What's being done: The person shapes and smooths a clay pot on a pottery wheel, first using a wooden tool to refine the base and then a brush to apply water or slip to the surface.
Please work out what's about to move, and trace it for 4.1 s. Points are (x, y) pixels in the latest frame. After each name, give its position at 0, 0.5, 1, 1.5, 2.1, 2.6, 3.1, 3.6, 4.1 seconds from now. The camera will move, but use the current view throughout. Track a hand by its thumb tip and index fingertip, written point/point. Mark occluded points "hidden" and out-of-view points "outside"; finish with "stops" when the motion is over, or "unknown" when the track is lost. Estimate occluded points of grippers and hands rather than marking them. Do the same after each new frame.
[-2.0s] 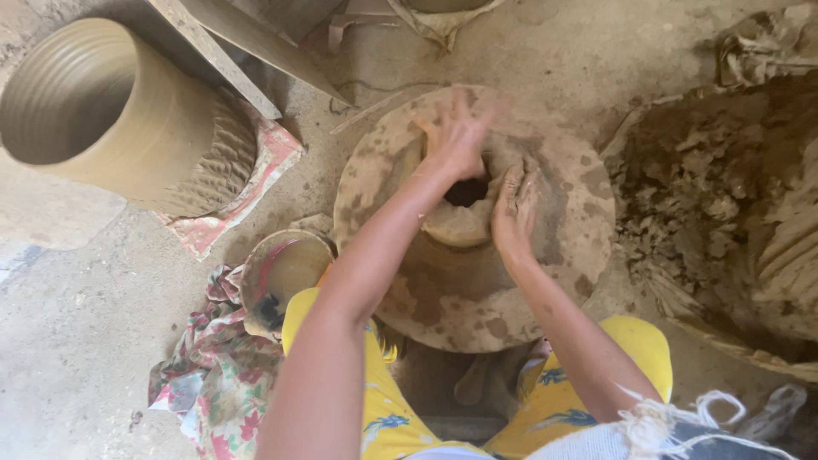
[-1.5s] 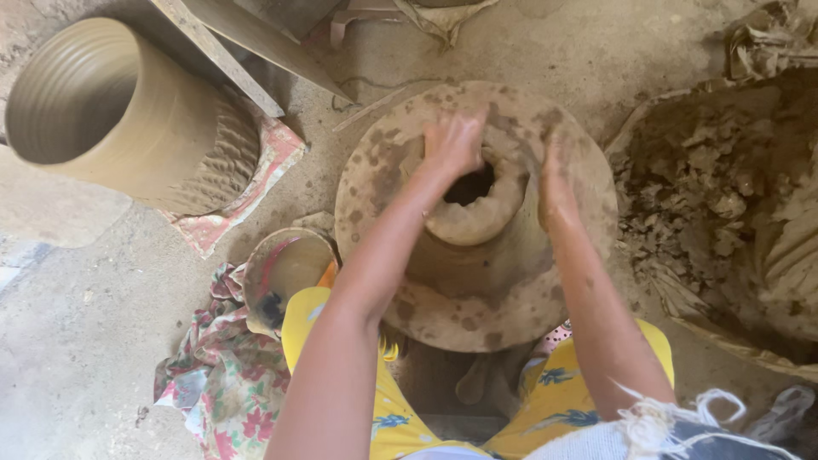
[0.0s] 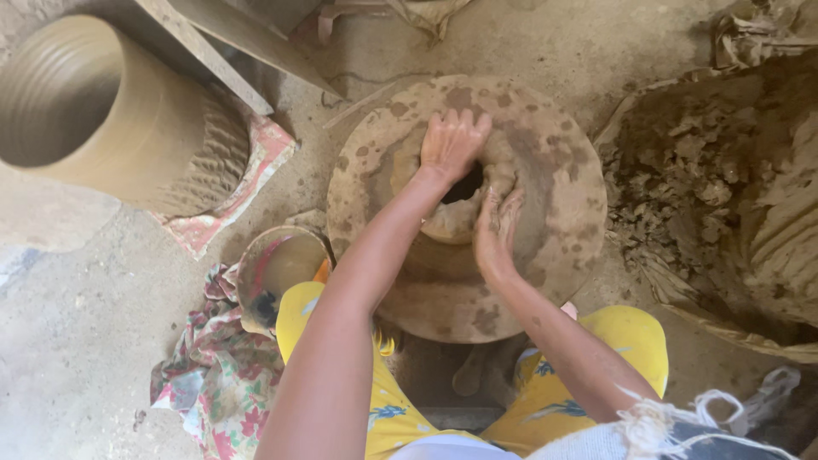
round pottery wheel: (467, 208) (466, 207) (467, 216) (466, 211) (466, 206) (485, 207) (467, 197) (482, 202) (477, 194)
wet clay pot with thick rim: (463, 189) (462, 184) (462, 184) (468, 182) (475, 183) (491, 181) (482, 176) (483, 188) (478, 182)
left hand: (470, 138)/(477, 127) (463, 146)/(504, 94) (418, 221)/(409, 205) (401, 188)/(411, 165) (416, 207)/(408, 187) (421, 165)/(433, 163) (410, 193)/(413, 170) (383, 164)/(385, 150) (407, 196)/(412, 173)
right hand: (494, 189)/(522, 183) (571, 134)/(585, 111) (408, 178)/(436, 178) (421, 206)/(433, 201) (428, 190)/(454, 189) (447, 208)/(459, 194) (441, 170)/(458, 172) (451, 226)/(479, 217) (442, 213)/(444, 193)

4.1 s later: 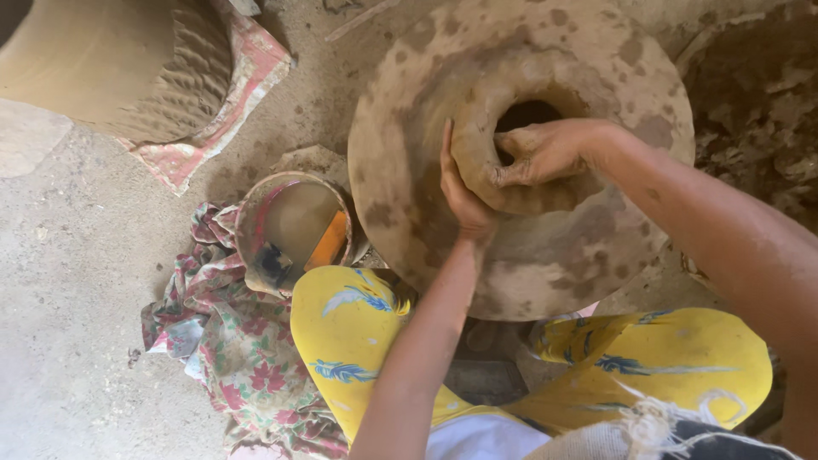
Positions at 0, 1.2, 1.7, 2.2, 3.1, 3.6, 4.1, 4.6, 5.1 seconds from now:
round pottery wheel: (521, 153) (515, 158) (526, 164) (501, 165) (530, 168) (490, 199) (508, 177) (509, 174) (512, 183)
left hand: (442, 158)/(447, 123) (448, 79)/(453, 68) (382, 47)/(399, 56) (376, 85)/(366, 68) (319, 109)/(312, 110) (299, 146)/(293, 149) (325, 206)/(324, 210) (319, 199)/(318, 203) (289, 145)/(276, 165)
right hand: (489, 187)/(485, 153) (476, 176)/(495, 139) outside outside (684, 202)/(663, 197) (464, 388)/(473, 347) (737, 125)/(753, 129) (636, 228)/(618, 261) (681, 206)/(693, 192)

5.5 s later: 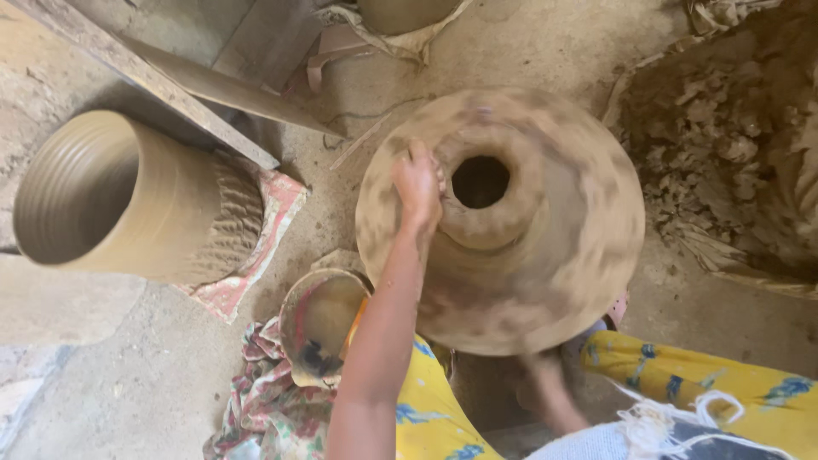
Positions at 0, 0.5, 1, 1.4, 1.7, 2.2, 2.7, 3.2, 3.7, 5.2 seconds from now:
round pottery wheel: (500, 222) (495, 213) (495, 213) (495, 213) (495, 213) (491, 230) (486, 217) (483, 227) (490, 221) (492, 227)
wet clay pot with thick rim: (483, 190) (477, 197) (472, 194) (477, 194) (473, 194) (484, 204) (474, 202) (467, 199) (468, 203) (473, 205)
left hand: (416, 136)/(429, 160) (408, 142)/(425, 175) (402, 151)/(418, 180) (397, 149)/(413, 180) (415, 163)/(436, 184) (494, 131)/(479, 132) (460, 134)/(443, 158) (446, 140)/(426, 165) (449, 137)/(433, 164) (442, 149)/(434, 182)
right hand: (505, 354)/(508, 347) (480, 388)/(486, 379) (474, 382)/(476, 373) (472, 385)/(478, 378) (487, 384)/(481, 375) (609, 134)/(617, 149) (516, 350)/(505, 326) (567, 294)/(575, 291) (582, 159)/(591, 155) (581, 159)/(592, 171)

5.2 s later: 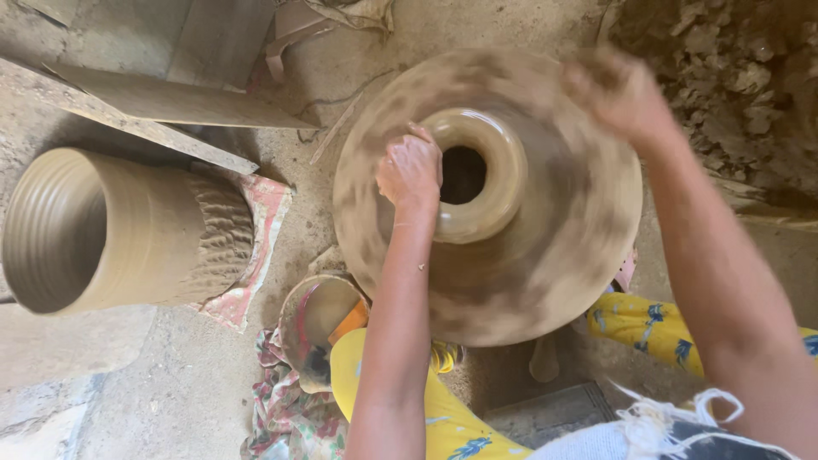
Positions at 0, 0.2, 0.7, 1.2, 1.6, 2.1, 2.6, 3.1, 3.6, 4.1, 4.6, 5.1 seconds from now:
left hand: (413, 123)/(414, 159) (409, 122)/(411, 158) (411, 120)/(412, 153) (426, 151)/(410, 138) (422, 132)/(416, 124) (428, 133)/(427, 126) (436, 134)/(438, 122) (422, 133)/(418, 130) (427, 131)/(425, 127) (416, 141)/(422, 139) (407, 129)/(391, 127) (342, 281)/(315, 279)
right hand: (577, 103)/(595, 112) (627, 143)/(650, 165) (499, 378)/(500, 367) (500, 377)/(502, 360) (497, 383)/(496, 363) (581, 63)/(591, 47) (502, 364)/(503, 353) (625, 69)/(654, 94) (509, 373)/(503, 357) (508, 374)/(504, 359) (518, 359)/(519, 346) (534, 361)/(536, 340)

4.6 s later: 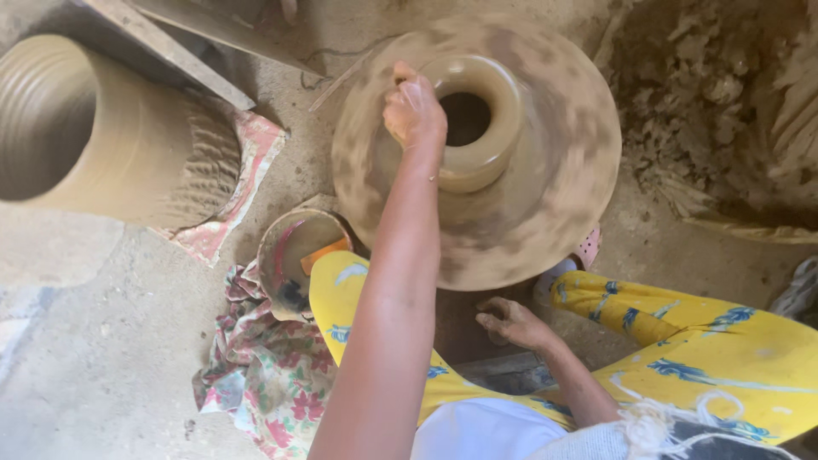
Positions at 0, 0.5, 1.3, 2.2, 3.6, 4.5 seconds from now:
dark clay-stained cloth strip: (293, 296) (293, 296) (293, 296) (306, 263) (264, 270) (289, 256)
left hand: (413, 88)/(399, 83) (323, 230)/(294, 227) (363, 308)/(348, 294) (327, 237)/(325, 242) (231, 265)/(200, 266) (319, 264)/(320, 252)
right hand: (478, 318)/(481, 312) (492, 323)/(496, 309) (493, 325)/(492, 305) (506, 328)/(504, 310) (267, 271)/(245, 234) (281, 266)/(259, 256)

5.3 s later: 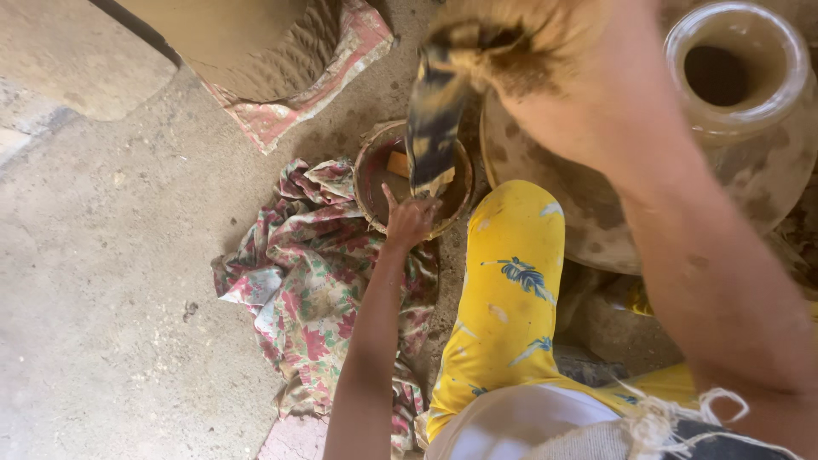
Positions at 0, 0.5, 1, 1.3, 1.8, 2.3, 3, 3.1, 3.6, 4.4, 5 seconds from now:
round pottery wheel: (652, 147) (652, 147) (652, 147) (646, 147) (589, 161) (660, 111) (594, 149) (630, 129) (599, 149) (624, 136) (656, 115)
wet clay pot with thick rim: (722, 80) (722, 80) (722, 80) (706, 89) (675, 90) (668, 85) (660, 91) (665, 89) (673, 85) stops
dark clay-stained cloth strip: (435, 121) (512, 110) (690, 30) (656, 98) (640, 53) (654, 54) (644, 57) (646, 55) (641, 52) stops
left hand: (436, 202)/(433, 204) (559, 8)/outside outside (667, 104)/(682, 16) (657, 57)/(669, 44) (668, 70)/(686, 53) (658, 68)/(666, 57) (660, 66)/(672, 53) (655, 59)/(664, 51) (649, 61)/(652, 58) (651, 54)/(658, 46)
right hand: (443, 62)/(427, 58) outside (816, 218)/outside (780, 138)/(793, 131) (660, 263)/(643, 281) (756, 113)/(752, 112) (588, 305)/(564, 299) (660, 253)/(646, 217) (723, 181)/(698, 216) (776, 100)/(754, 135) (744, 151)/(726, 152)

